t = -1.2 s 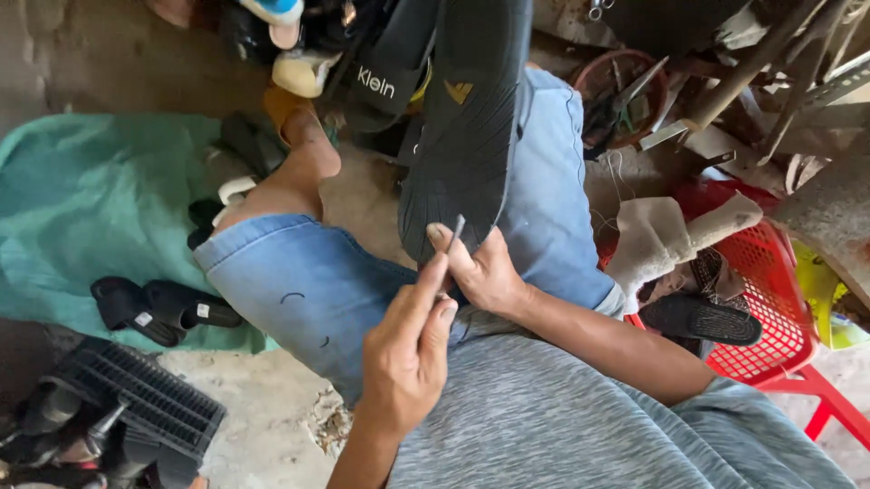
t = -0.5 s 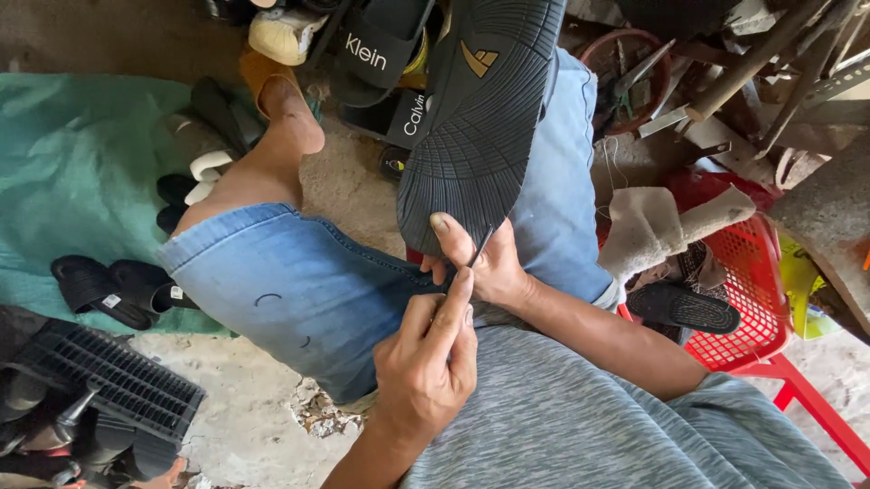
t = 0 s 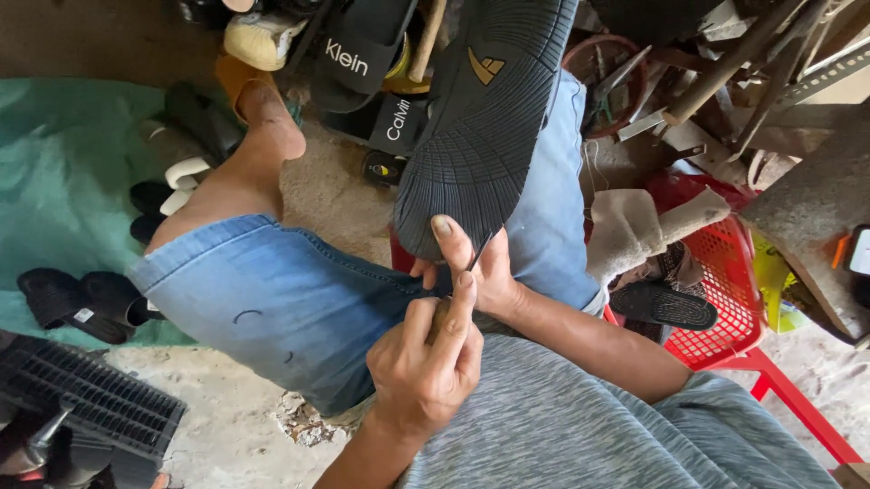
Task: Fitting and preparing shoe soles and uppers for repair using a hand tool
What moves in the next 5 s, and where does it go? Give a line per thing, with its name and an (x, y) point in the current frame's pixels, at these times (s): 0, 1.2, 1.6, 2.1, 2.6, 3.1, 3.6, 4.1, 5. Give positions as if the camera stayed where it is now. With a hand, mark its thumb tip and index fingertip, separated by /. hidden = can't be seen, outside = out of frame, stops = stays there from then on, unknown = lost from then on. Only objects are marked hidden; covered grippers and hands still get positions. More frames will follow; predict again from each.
black rubber shoe sole with gold logo: (483, 115) (474, 102) (476, 96) (464, 100) (452, 111) (460, 107) (473, 117) (327, 317) (290, 357)
thin metal grooving tool with handle: (469, 269) (492, 203) (499, 186) (504, 160) (516, 124) (530, 96) (489, 197) (123, 375) (174, 408)
left hand: (454, 309)/(469, 277) (487, 247)/(493, 213) (492, 232)/(501, 197) (481, 213)/(505, 167) (495, 178)/(516, 131) (512, 152)/(531, 102) (466, 228)/(480, 164) (215, 316)/(209, 304) (246, 354)/(232, 341)
right hand: (430, 218)/(432, 266) (428, 272)/(413, 255) (440, 251)/(423, 233) (443, 241)/(426, 224) (484, 234)/(467, 218) (439, 246)/(419, 223) (438, 254)/(417, 237) (425, 352)/(449, 347) (320, 371)/(302, 352)

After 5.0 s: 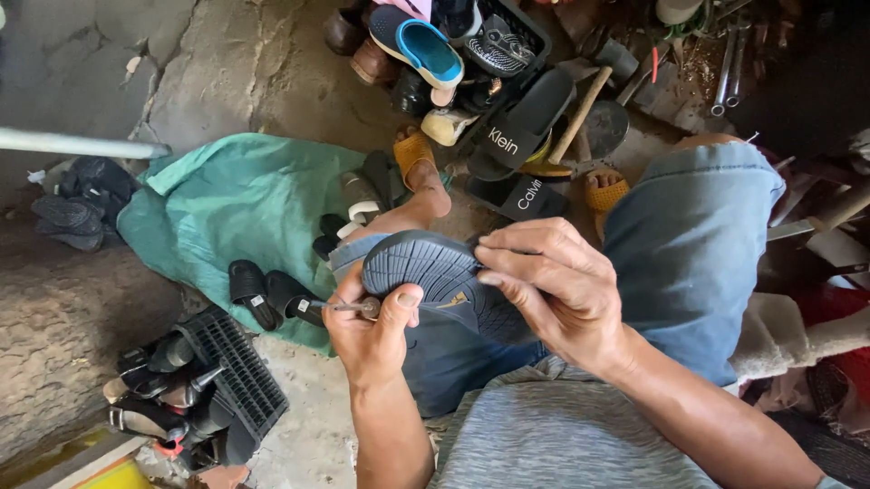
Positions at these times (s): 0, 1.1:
black rubber shoe sole with gold logo: (449, 283) (448, 223)
thin metal grooving tool with handle: (359, 308) (338, 245)
left hand: (411, 287)/(403, 279) (357, 231)/(357, 234)
right hand: (480, 274)/(475, 253) (552, 231)/(549, 215)

